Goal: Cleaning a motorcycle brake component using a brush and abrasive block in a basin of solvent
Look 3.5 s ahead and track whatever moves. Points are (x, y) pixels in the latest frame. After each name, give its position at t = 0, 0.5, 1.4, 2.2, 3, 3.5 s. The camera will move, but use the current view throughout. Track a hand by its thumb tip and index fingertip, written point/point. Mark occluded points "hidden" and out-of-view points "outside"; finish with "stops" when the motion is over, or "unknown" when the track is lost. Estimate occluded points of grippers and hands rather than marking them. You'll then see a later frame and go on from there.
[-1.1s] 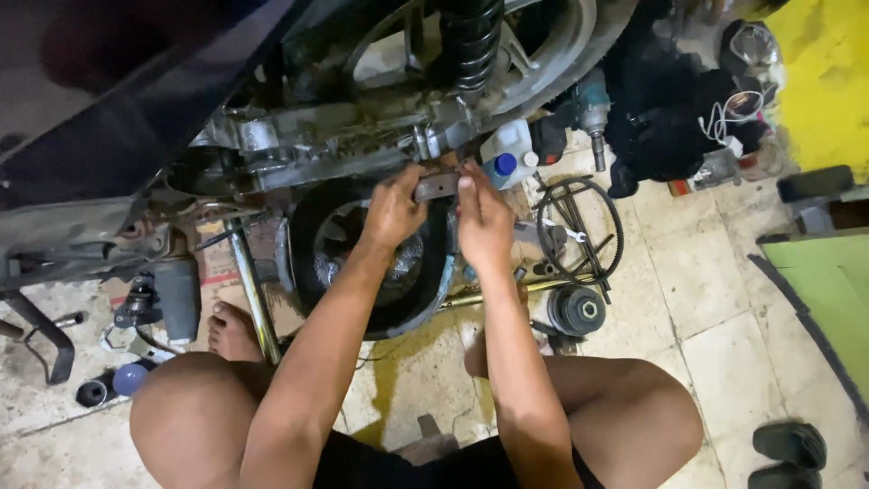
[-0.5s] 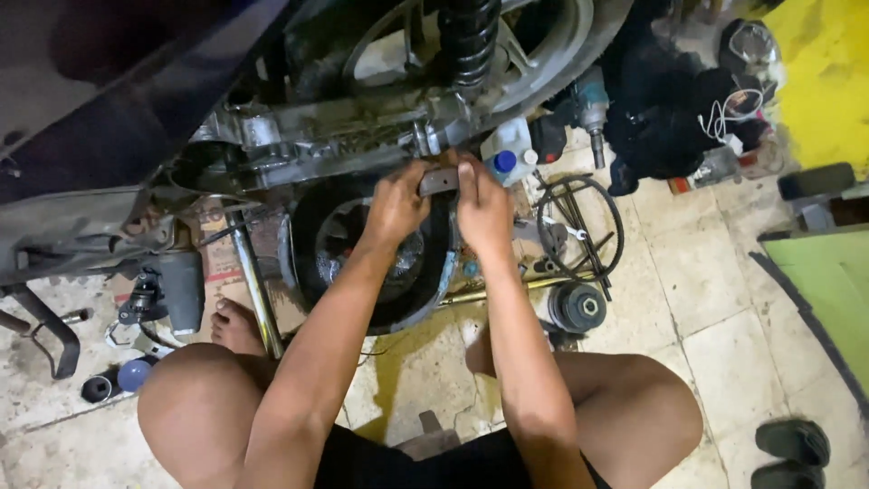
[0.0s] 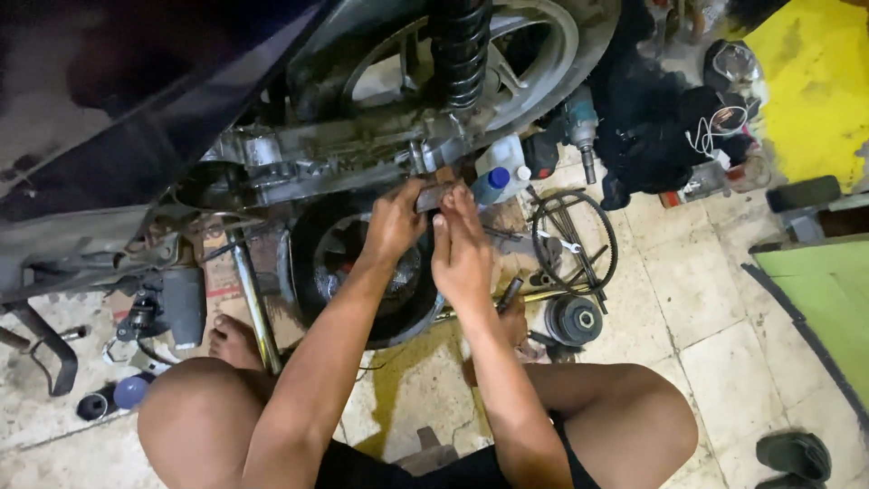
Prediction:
right hand: (442, 211)/(446, 194) (449, 208)/(450, 194) (455, 188)/(453, 186) (451, 196)/(445, 186) (439, 197)/(437, 185) (454, 198)/(454, 185)

